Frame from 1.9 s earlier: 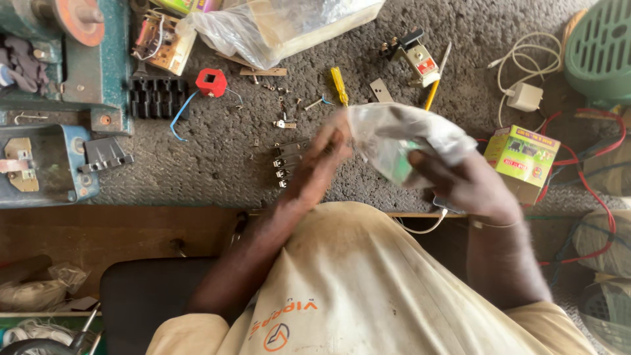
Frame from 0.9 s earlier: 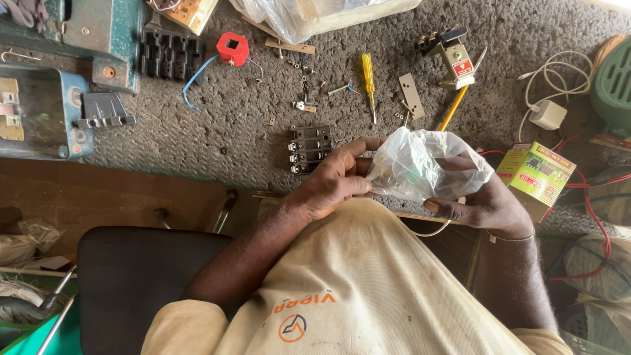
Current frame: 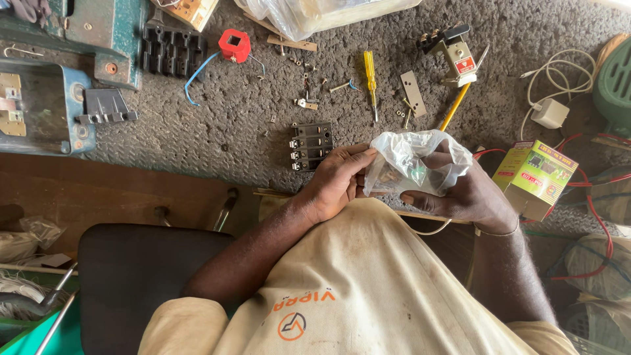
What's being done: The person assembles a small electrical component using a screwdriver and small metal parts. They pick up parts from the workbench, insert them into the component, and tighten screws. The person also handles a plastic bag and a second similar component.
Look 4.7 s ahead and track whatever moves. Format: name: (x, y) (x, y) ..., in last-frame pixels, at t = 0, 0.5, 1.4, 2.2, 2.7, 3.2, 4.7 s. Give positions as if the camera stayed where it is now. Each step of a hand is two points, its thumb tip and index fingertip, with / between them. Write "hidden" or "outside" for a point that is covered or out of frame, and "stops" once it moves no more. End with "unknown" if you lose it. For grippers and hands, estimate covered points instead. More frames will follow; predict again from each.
small clear plastic bag: (414, 163) (411, 158) (403, 166) (386, 162) (377, 158) (344, 126) (145, 79)
black terminal block: (311, 146) (311, 146) (311, 146) (311, 146) (311, 146) hidden (327, 144)
left hand: (371, 151)/(385, 156) (372, 156)/(388, 152) (367, 157)/(385, 153) (371, 146)/(388, 144) (365, 143)/(383, 139) (305, 115)/(315, 104) (329, 149)/(311, 117)
right hand: (407, 201)/(402, 159) (399, 183)/(394, 159) (417, 163)/(404, 143) (387, 171)/(388, 156) (373, 170)/(381, 154) (395, 154)/(398, 150) (371, 153)/(367, 146)

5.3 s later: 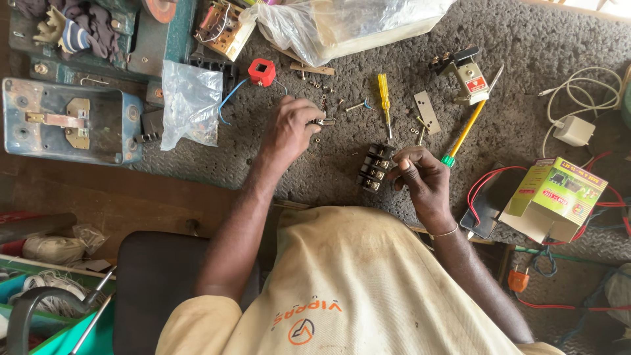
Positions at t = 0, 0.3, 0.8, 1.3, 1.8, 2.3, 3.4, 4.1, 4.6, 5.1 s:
black terminal block: (376, 167) (376, 166) (377, 168) (366, 170) (359, 168) (369, 175) (375, 182) (374, 177) stops
small yellow screwdriver: (385, 105) (385, 105) (385, 105) (385, 105) (385, 105) (385, 105) (385, 105) (385, 105) (408, 128) (387, 151)
small metal contact clip: (323, 122) (324, 122) (370, 148) (365, 149) (358, 144) (357, 155) (364, 162) (362, 159) stops
left hand: (318, 125)/(320, 115) (317, 117)/(319, 117) (361, 150)/(361, 147) (359, 147)/(351, 132) (359, 153)/(347, 124) (358, 164)/(349, 141) (364, 170)/(352, 147) (363, 167)/(353, 148) stops
right hand: (403, 161)/(397, 162) (412, 158)/(404, 160) (410, 156)/(404, 160) (386, 155)/(380, 152) (378, 151)/(372, 150) (396, 164)/(394, 156) (418, 148)/(418, 143) (396, 117)/(405, 102) (407, 141)/(422, 112) (386, 159)/(402, 134)

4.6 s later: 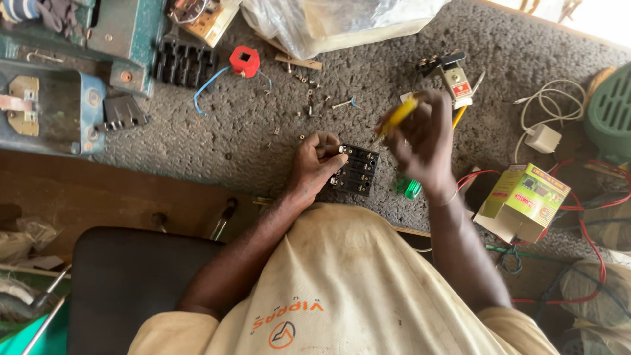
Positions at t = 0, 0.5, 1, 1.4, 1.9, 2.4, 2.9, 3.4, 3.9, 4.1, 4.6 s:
small yellow screwdriver: (394, 119) (372, 142) (366, 143) (361, 144) (360, 148) (364, 146) (358, 145) (358, 154) (359, 150) (359, 153) (394, 95)
left hand: (344, 158)/(337, 146) (345, 157)/(337, 144) (345, 157)/(336, 142) (343, 157)/(334, 139) (344, 157)/(335, 141) (344, 158)/(334, 142) (344, 158)/(334, 142) (343, 157)/(334, 142) (343, 157)/(334, 140) (341, 159)/(335, 142) (362, 184)/(361, 137)
right hand: (392, 133)/(408, 104) (370, 150)/(387, 125) (367, 148)/(372, 128) (360, 151)/(374, 126) (363, 150)/(378, 141) (352, 149)/(372, 136) (359, 152)/(370, 134) (353, 157)/(362, 142) (348, 155)/(356, 142) (347, 157)/(361, 146) (396, 109)/(421, 72)

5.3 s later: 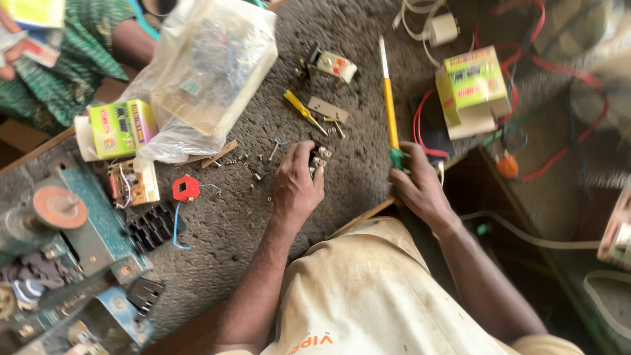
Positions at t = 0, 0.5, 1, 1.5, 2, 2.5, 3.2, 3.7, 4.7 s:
black terminal block: (318, 161) (364, 118) (353, 133) (325, 121) (271, 116) (247, 110) (243, 112) (257, 110) (263, 106)
long yellow screwdriver with green handle: (390, 118) (415, 187) (407, 186) (390, 172) (350, 160) (335, 177) (333, 152) (350, 145) (355, 144)
left hand: (319, 168)/(312, 146) (363, 124)/(358, 107) (357, 135)/(349, 120) (331, 124)/(324, 111) (280, 113)/(267, 97) (255, 111)/(241, 92) (251, 116)/(229, 99) (262, 118)/(244, 95) (268, 118)/(262, 92)
right hand: (393, 170)/(397, 149) (434, 233)/(443, 210) (433, 228)/(435, 203) (430, 222)/(427, 191) (413, 223)/(385, 184) (369, 234)/(354, 199) (385, 190)/(367, 171) (414, 185)/(384, 160) (412, 178)/(395, 156)

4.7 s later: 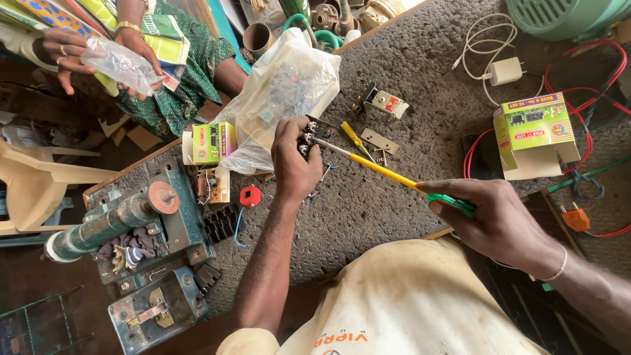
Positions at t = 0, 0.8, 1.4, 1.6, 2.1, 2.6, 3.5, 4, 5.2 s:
black terminal block: (309, 136) (317, 130) (320, 148) (325, 156) (334, 151) (338, 153) (337, 154) (330, 151) (335, 150)
long yellow screwdriver with green handle: (387, 173) (380, 176) (384, 185) (383, 185) (383, 185) (386, 183) (388, 187) (381, 186) (381, 185)
left hand: (312, 145)/(308, 125) (306, 145)/(293, 112) (322, 162)/(315, 144) (322, 165)/(318, 148) (331, 166)/(325, 143) (331, 164)/(328, 142) (329, 171)/(330, 145) (330, 162)/(321, 137) (329, 160)/(325, 140)
right hand: (437, 209)/(423, 187) (427, 214)/(410, 192) (438, 226)/(411, 198) (435, 222)/(405, 196) (438, 228)/(410, 198) (438, 229)/(416, 197) (431, 219)/(422, 199) (426, 222)/(412, 202) (436, 233)/(410, 200)

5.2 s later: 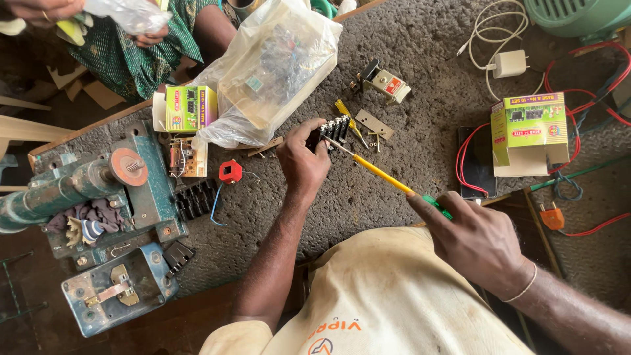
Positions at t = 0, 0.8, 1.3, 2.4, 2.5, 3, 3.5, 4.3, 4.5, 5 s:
black terminal block: (330, 132) (333, 133) (330, 142) (372, 174) (373, 181) (374, 167) (332, 192) (252, 226) (253, 229) (258, 225)
long yellow screwdriver with green handle: (385, 177) (386, 186) (454, 164) (435, 101) stops
metal and black relay with red label: (385, 82) (385, 82) (385, 82) (385, 82) (385, 82) (385, 82) (385, 82) (370, 51) (374, 45) (380, 45)
left hand: (323, 142)/(320, 120) (326, 141)/(324, 119) (329, 153)/(322, 131) (370, 189)/(355, 176) (353, 184)/(337, 161) (361, 198)/(341, 152) (323, 198)/(317, 183) (229, 236)/(219, 235) (233, 236)/(225, 232) (246, 222)/(239, 216)
right hand: (433, 228)/(410, 193) (411, 227)/(406, 204) (460, 228)/(461, 198) (370, 209)/(375, 146) (382, 209)/(373, 149) (408, 169)/(380, 156) (365, 194)/(351, 174) (350, 71)/(382, 28) (350, 64)/(387, 31) (360, 66)/(390, 35)

